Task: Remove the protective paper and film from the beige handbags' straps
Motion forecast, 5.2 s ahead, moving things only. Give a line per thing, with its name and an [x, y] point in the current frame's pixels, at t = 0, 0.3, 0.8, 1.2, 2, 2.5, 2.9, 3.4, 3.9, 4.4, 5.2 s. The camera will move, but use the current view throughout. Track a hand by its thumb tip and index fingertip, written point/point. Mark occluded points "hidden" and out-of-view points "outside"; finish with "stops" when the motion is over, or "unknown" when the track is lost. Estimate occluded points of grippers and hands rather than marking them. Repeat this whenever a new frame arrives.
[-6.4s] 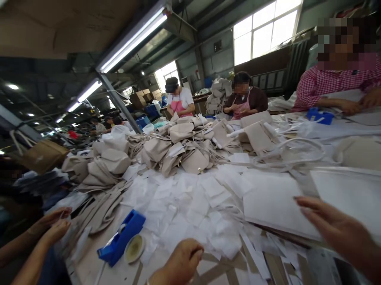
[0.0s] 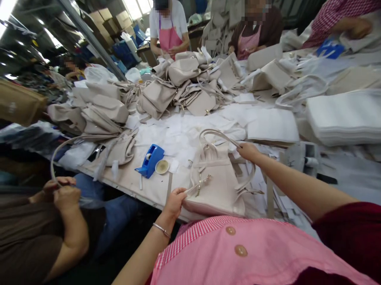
beige handbag with straps: [215, 184] [217, 184] [215, 185] [210, 192] [208, 183] [213, 173] [214, 166] [211, 181] [211, 186] [211, 187] [210, 183]
small white protective wrapping sheet: hidden hidden hidden hidden hidden hidden hidden [200, 154] [198, 159] [195, 158] [192, 163]
left hand: [189, 195]/[189, 192] [195, 190]/[194, 180] [205, 180]/[201, 181] [195, 175]/[197, 176] [185, 168]/[190, 173] [188, 165]/[195, 169] [190, 159]/[197, 161] [194, 163]/[199, 163] [191, 166]/[195, 166] [193, 160]/[196, 158] [188, 157]/[196, 158]
right hand: [239, 148]/[238, 149] [234, 143]/[234, 140] [231, 194]/[232, 196] [190, 168]/[193, 173] [190, 156]/[188, 155] [211, 126]/[207, 122] [223, 117]/[221, 118] [206, 157]/[204, 155] [197, 166]/[198, 164] [195, 163]/[192, 161] [195, 163]/[194, 162]

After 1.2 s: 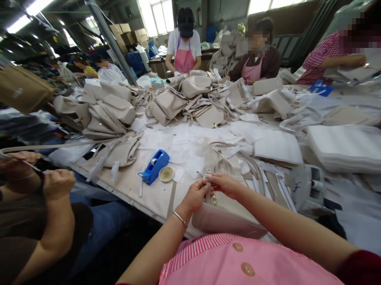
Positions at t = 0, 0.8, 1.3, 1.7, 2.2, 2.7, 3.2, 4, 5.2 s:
beige handbag with straps: [227, 206] [223, 196] [227, 186] [229, 179] [228, 194] [230, 199] [227, 200] [227, 196] [230, 193]
small white protective wrapping sheet: hidden hidden hidden hidden [214, 165] [214, 170] [211, 168] [208, 172] [215, 179]
left hand: [212, 185]/[211, 187] [197, 177]/[201, 183] [201, 174]/[206, 180] [204, 168]/[209, 172] [211, 172]/[214, 173] [209, 175]/[211, 176] [209, 170]/[211, 168] [205, 166]/[211, 168] unknown
right hand: [207, 177]/[207, 183] [200, 166]/[197, 164] [223, 139]/[218, 135] [235, 132]/[232, 132] [220, 168]/[218, 166] [213, 177]/[212, 174] [212, 173]/[206, 171] [212, 173]/[208, 172] [219, 177]/[217, 179]

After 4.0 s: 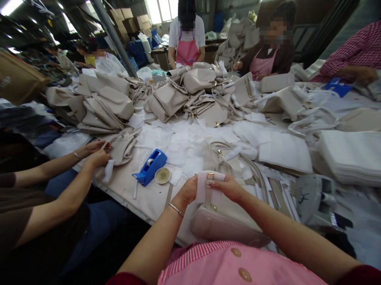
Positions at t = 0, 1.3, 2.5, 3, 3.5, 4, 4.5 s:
beige handbag with straps: [226, 211] [230, 207] [239, 211] [241, 212] [242, 216] [237, 214] [234, 215]
small white protective wrapping sheet: [206, 181] [214, 190] [224, 189] [224, 190] [228, 194] [232, 199] [231, 199]
right hand: [211, 183]/[206, 180] [218, 188]/[217, 189] unknown

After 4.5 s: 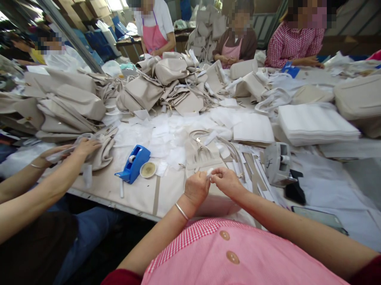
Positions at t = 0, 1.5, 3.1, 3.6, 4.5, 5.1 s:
small white protective wrapping sheet: [210, 174] [202, 171] [197, 170] [199, 171] [205, 172] [204, 172]
left hand: [209, 178]/[207, 178] [196, 180]/[200, 187] [198, 180]/[198, 185] [199, 182]/[198, 187] [198, 184]/[197, 177] [197, 182]/[198, 185]
right hand: [212, 178]/[211, 177] [201, 168]/[203, 171] [291, 167]/[292, 171] [286, 184]/[289, 187] [200, 182]/[203, 187] [202, 183]/[202, 187]

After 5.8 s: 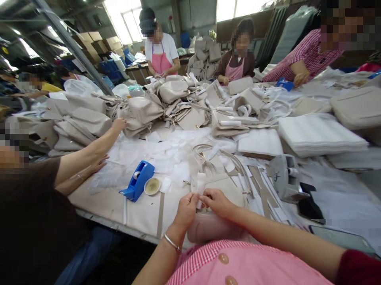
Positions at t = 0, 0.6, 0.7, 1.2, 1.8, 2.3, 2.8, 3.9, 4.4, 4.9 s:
beige handbag with straps: [217, 204] [219, 204] [219, 203] [219, 199] [196, 209] [190, 186] [186, 187] [191, 211] stops
small white protective wrapping sheet: [201, 185] [192, 192] [193, 191] [179, 184] stops
small white protective wrapping sheet: hidden hidden hidden hidden hidden [189, 131] [202, 133] [208, 182] stops
left hand: [199, 194]/[202, 203] [192, 191]/[191, 200] [192, 190]/[190, 192] [240, 227]/[234, 217] [225, 203]/[226, 209] [205, 181]/[213, 188] [206, 177]/[214, 184] [210, 183]/[207, 183] [211, 185]/[212, 185] [208, 188]/[210, 185]
right hand: [201, 199]/[204, 206] [246, 184]/[249, 194] [242, 189]/[245, 198] [236, 182]/[237, 185] [214, 199]/[219, 199] [193, 132]/[194, 129] [204, 133]/[203, 131] [210, 191]/[208, 184] [211, 192]/[209, 186] [210, 189]/[209, 184]

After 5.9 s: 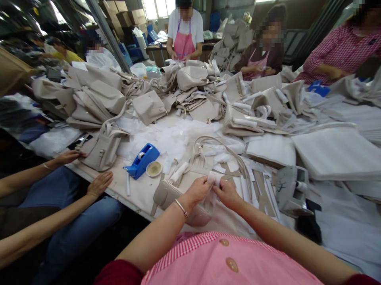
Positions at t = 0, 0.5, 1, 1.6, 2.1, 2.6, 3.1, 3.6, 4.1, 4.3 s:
small white protective wrapping sheet: [213, 180] [211, 183] [215, 185] [218, 183] [220, 186] [221, 190] [226, 194] [225, 192] [224, 189] [220, 187]
left hand: [214, 181]/[217, 183] [215, 181]/[216, 187] [217, 188]/[219, 193] [219, 186]/[217, 194] [222, 189]/[219, 195] [221, 193]/[222, 194] [223, 197]/[221, 199] [223, 196]/[221, 198] [219, 193]/[222, 197] [219, 191]/[221, 197]
right hand: [213, 187]/[214, 190] [216, 184]/[211, 177] [215, 185]/[215, 186] [253, 182]/[250, 180] [308, 204]/[307, 206] [276, 214]/[280, 222] [225, 194]/[229, 201] [226, 197]/[224, 198] [223, 193]/[226, 186] [220, 189]/[220, 189]

